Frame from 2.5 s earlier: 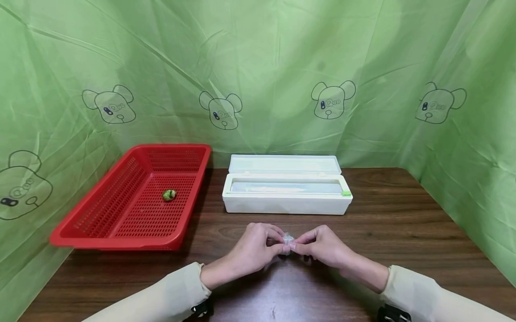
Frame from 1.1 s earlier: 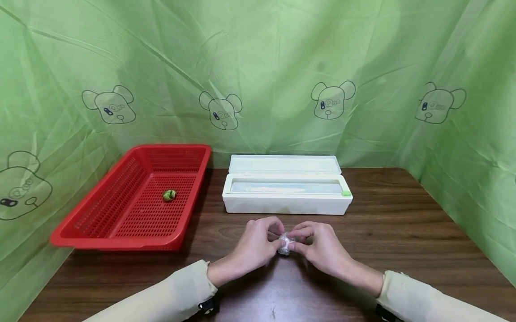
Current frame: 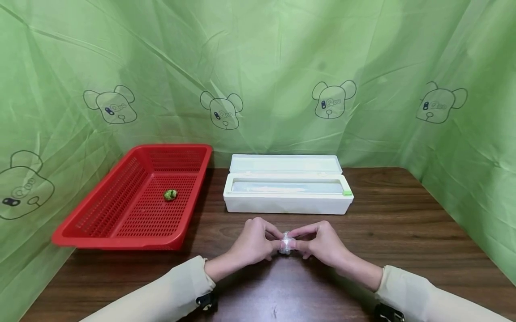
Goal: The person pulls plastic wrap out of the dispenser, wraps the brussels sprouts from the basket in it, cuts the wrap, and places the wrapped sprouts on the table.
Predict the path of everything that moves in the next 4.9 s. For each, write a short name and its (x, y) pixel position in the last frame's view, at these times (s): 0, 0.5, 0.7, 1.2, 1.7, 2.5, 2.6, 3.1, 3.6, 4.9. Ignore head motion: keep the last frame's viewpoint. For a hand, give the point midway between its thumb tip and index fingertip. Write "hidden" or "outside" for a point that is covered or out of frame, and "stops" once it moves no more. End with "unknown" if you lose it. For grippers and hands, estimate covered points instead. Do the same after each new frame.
plastic-wrapped brussels sprout: (286, 244) (285, 244) (286, 245) (288, 245) (287, 245) (287, 240) (287, 240) (287, 244) (287, 243) (301, 238)
left hand: (284, 245) (284, 244) (283, 243) (282, 243) (284, 245) (283, 237) (283, 239) (285, 246) (284, 245) (296, 240)
right hand: (286, 244) (287, 244) (289, 242) (290, 243) (291, 245) (292, 241) (292, 243) (288, 247) (286, 247) (301, 239)

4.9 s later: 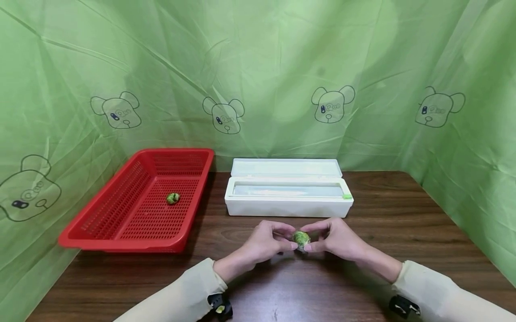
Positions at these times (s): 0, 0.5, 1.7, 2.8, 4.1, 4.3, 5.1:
plastic-wrapped brussels sprout: (302, 240) (326, 234) (373, 228) (379, 223) stops
left hand: (296, 242) (314, 242) (346, 248) (352, 251) (290, 237) (276, 237) (241, 191)
right hand: (301, 241) (328, 236) (377, 226) (384, 221) (343, 237) (336, 244) (339, 204)

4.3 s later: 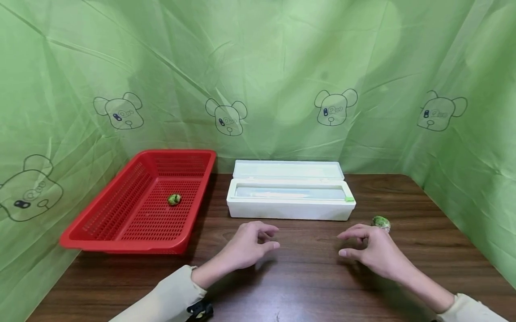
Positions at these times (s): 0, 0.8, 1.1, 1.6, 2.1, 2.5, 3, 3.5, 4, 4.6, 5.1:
clear plastic wrap sheet: hidden hidden hidden hidden (291, 195) (291, 192) (291, 190) (289, 187) (291, 185) (291, 181) (291, 180)
left hand: (279, 239) (243, 193) (244, 197) (245, 198) (246, 191) (245, 186) (246, 181) (246, 178) (245, 174) (240, 167) (238, 162)
right hand: (339, 246) (342, 206) (340, 204) (338, 204) (339, 199) (336, 196) (335, 195) (332, 188) (335, 184) (338, 177) (341, 172)

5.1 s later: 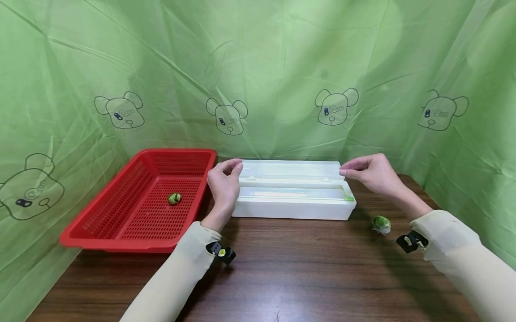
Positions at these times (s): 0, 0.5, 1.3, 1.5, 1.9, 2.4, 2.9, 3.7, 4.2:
clear plastic wrap sheet: (291, 180) (292, 179) (292, 179) (293, 178) (292, 176) (293, 174) (294, 168) (294, 163) (296, 159)
left hand: (239, 161) (240, 159) (239, 163) (238, 160) (237, 157) (235, 152) (234, 145) (231, 131) (230, 124)
right hand: (341, 172) (345, 169) (346, 167) (347, 165) (349, 161) (354, 155) (359, 147) (367, 137) (373, 130)

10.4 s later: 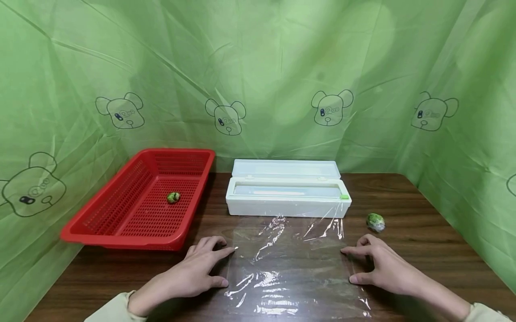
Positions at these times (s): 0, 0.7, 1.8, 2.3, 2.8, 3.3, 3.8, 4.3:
left hand: (230, 268) (231, 263) (230, 260) (231, 259) (231, 260) (221, 267) (178, 170) (175, 166)
right hand: (345, 268) (350, 256) (346, 257) stops

